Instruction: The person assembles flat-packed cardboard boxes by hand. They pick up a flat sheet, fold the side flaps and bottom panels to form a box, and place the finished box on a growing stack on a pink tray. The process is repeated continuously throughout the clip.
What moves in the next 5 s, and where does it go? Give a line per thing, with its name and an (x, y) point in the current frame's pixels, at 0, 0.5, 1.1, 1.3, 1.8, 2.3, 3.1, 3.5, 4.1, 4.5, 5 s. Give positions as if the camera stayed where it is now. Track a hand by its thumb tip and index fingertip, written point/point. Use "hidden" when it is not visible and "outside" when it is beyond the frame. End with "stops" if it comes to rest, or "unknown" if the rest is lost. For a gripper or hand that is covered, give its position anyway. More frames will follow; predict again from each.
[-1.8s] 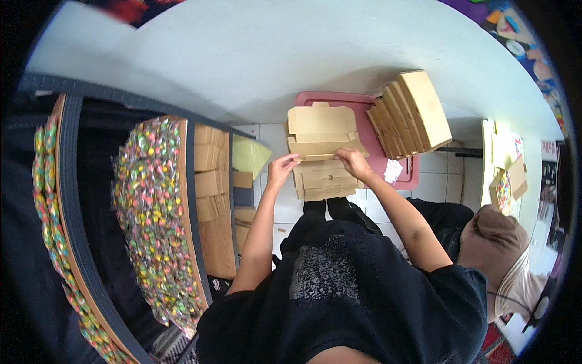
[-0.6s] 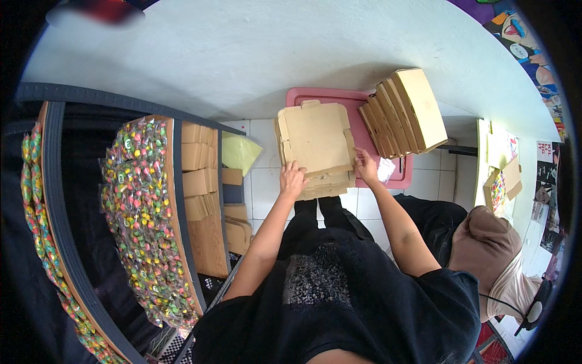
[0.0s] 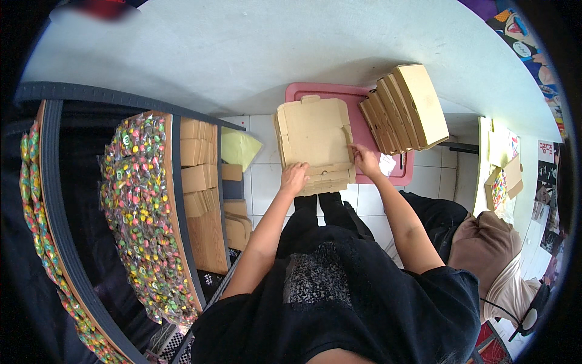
brown cardboard box: (316, 144) (315, 144) (315, 141) (314, 140) (305, 144) (318, 155) (320, 155) (323, 160) (323, 166) stops
left hand: (307, 178)/(306, 170) (305, 169)/(303, 158) (293, 158)/(278, 146) (292, 154)/(275, 144) (285, 151)/(283, 137) (286, 150)/(283, 141) (298, 157)/(288, 151) (296, 161)/(293, 155) (300, 165)/(294, 155) (296, 170)/(288, 154) (292, 166)/(285, 154)
right hand: (359, 155)/(351, 145) (353, 154)/(349, 145) (344, 163)/(344, 160) (343, 163)/(344, 162) (338, 171)/(338, 162) (345, 144)/(345, 140) (338, 148)/(344, 135) (345, 150)/(343, 136) (340, 154)/(339, 148) (340, 158)/(340, 152) (344, 154)/(343, 149)

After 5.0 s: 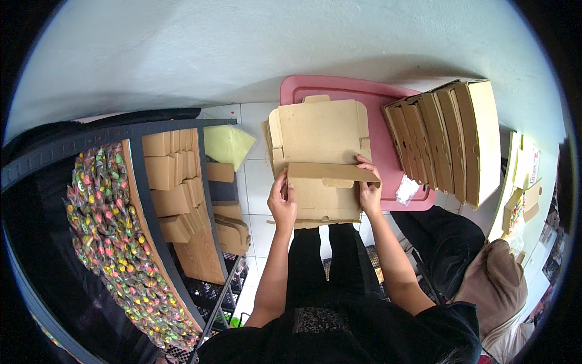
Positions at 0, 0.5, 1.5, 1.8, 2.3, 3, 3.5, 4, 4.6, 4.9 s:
brown cardboard box: (327, 189) (326, 191) (327, 194) (328, 195) (330, 196) (330, 197) (328, 199) (334, 206) (329, 211) (337, 210)
left hand: (291, 187)/(283, 172) (287, 182)/(282, 172) (294, 184)/(286, 173) (292, 187)/(285, 181) (296, 189)/(292, 183) (295, 205)/(287, 185) (290, 198)/(284, 185) (297, 198)/(294, 192) (283, 180)/(311, 165) (288, 180)/(317, 164)
right hand: (358, 173)/(359, 166) (360, 170)/(360, 161) (357, 174)/(358, 166) (357, 181)/(360, 170) (360, 189)/(363, 174) (366, 199)/(364, 174) (370, 191)/(369, 179) (362, 177)/(357, 157) (362, 225)/(380, 176) (382, 211)/(397, 172)

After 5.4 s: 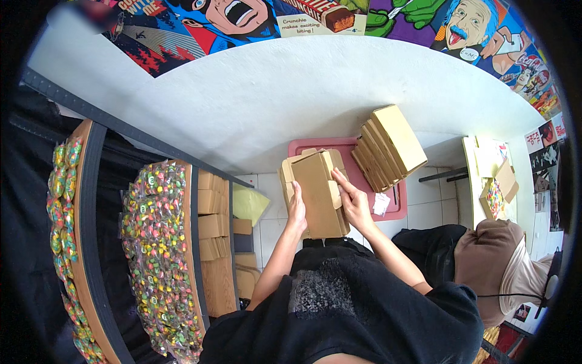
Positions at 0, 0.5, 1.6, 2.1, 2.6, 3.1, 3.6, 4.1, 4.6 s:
brown cardboard box: (319, 195) (320, 195) (319, 193) (318, 193) (323, 193) (407, 139) (384, 209) (406, 137) (401, 139)
stack of folded cardboard boxes: (387, 150) (387, 150) (387, 150) (387, 150) (387, 150) (387, 150) (387, 150) (387, 150) (378, 158)
left hand: (293, 181)/(310, 180) (294, 182)/(305, 178) (292, 185)/(302, 178) (288, 186)/(298, 180) (300, 184)/(303, 178) (316, 177)/(327, 176) (372, 207)/(368, 192) (406, 158)/(392, 145) (357, 159)/(351, 162)
right hand: (340, 188)/(335, 172) (342, 192)/(341, 181) (337, 196)/(344, 180) (339, 195)/(341, 183) (340, 195)/(346, 176) (420, 136)/(419, 132) (393, 179)/(389, 154) (424, 138)/(421, 130) (431, 120)/(408, 122)

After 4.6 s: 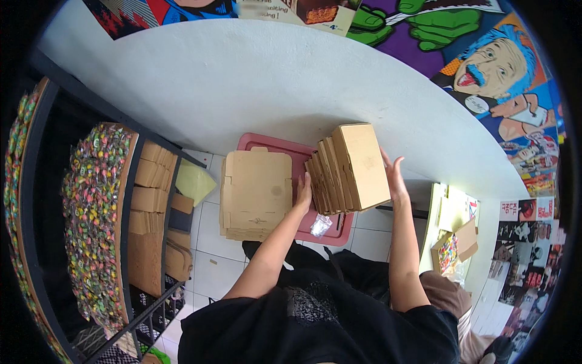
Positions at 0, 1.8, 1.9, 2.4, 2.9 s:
brown cardboard box: (363, 166) (376, 172) (376, 172) (376, 168) (373, 164)
stack of folded cardboard boxes: (332, 177) (348, 169) (348, 169) (365, 173) (365, 180)
left hand: (308, 172)/(304, 172) (323, 174)/(324, 176) (322, 172)/(323, 174) (364, 173)/(350, 159) (373, 178)/(351, 155)
right hand: (403, 157)/(377, 150) (384, 179)/(378, 172) (387, 178)/(379, 171) (394, 173)/(383, 166) (396, 169)/(384, 160)

